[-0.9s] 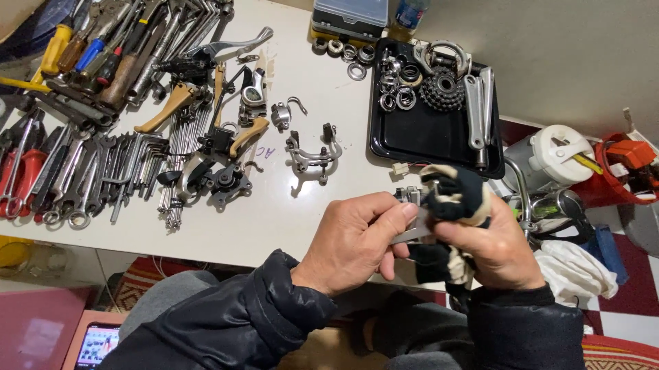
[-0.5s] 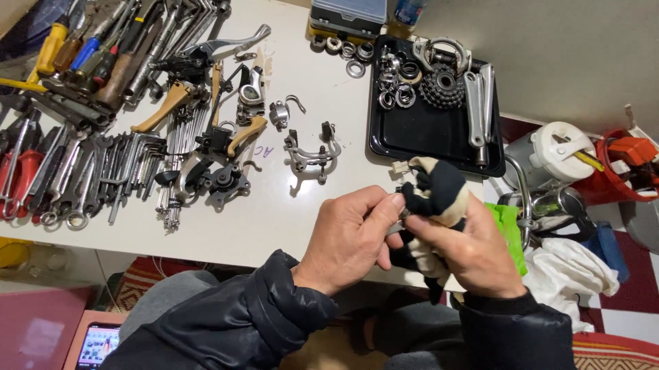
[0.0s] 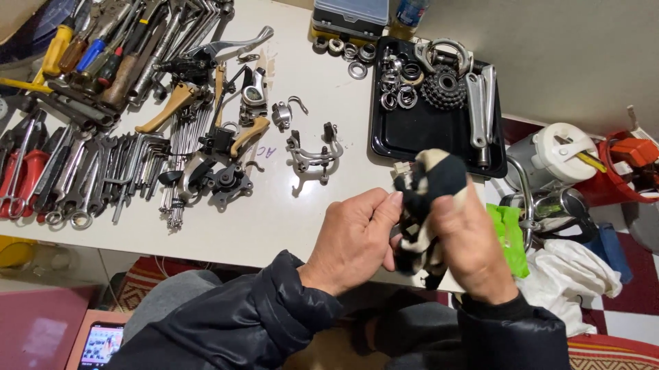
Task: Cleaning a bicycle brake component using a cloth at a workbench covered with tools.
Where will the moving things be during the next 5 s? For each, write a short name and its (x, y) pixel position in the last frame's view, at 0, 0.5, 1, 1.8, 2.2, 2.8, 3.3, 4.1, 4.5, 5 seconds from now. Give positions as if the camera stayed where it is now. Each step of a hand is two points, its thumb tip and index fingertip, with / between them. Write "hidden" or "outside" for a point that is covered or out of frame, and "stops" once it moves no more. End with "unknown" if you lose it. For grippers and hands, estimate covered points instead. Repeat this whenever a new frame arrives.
black and cream striped cloth: (428, 206) (443, 207) (432, 212) (442, 213) (441, 213) (438, 214) (445, 225) (454, 232) stops
silver metal bracket with ring hole: (395, 226) (410, 221) (406, 222) hidden hidden (407, 223) (414, 220) (416, 215) (421, 219) (411, 191)
left hand: (396, 194)/(401, 233) (408, 200)/(396, 238) (408, 204)/(404, 235) (420, 214)/(412, 244) (420, 216)/(404, 247) (407, 200)/(410, 226) (409, 202)/(410, 227) (416, 198)/(408, 227) (422, 206)/(408, 230) (409, 187)/(387, 196)
right hand: (430, 194)/(422, 167) (428, 198)/(427, 171) (428, 199)/(417, 191) (435, 191)/(428, 186) (428, 198)/(429, 170) (432, 205)/(424, 184) (443, 209)/(427, 173) (457, 220)/(444, 162) (459, 219)/(439, 168) (470, 203)/(456, 167)

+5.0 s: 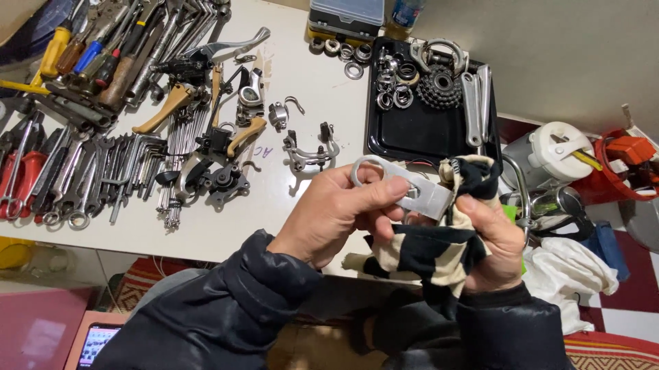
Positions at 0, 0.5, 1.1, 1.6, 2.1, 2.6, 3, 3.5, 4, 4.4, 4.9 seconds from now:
black and cream striped cloth: (448, 234) (426, 212) (407, 207) (389, 217) (403, 198) (403, 202) (410, 204) (412, 203) (435, 192) (423, 206) (422, 216)
silver metal bracket with ring hole: (404, 189) (375, 172) (376, 162) (389, 175) (381, 204) (374, 230) (374, 226) (371, 229) (393, 214) (387, 228) (380, 243)
left hand: (402, 185)/(380, 194) (393, 175)/(411, 179) (368, 159)/(393, 179) (368, 161)/(401, 231) (388, 180)/(380, 229) (387, 186)/(387, 209) (390, 177)/(387, 211) (395, 187)/(394, 211) (410, 208)/(425, 199) (395, 198)/(411, 220) (404, 203)/(417, 218)
right hand: (463, 201)/(448, 165) (432, 194)/(428, 164) (397, 225)/(402, 196) (378, 228)/(390, 212) (392, 205)/(405, 187) (400, 200)/(401, 170) (399, 193)/(405, 161) (409, 192)/(425, 148) (423, 176)/(430, 169) (446, 164)/(417, 177) (428, 190)/(425, 161)

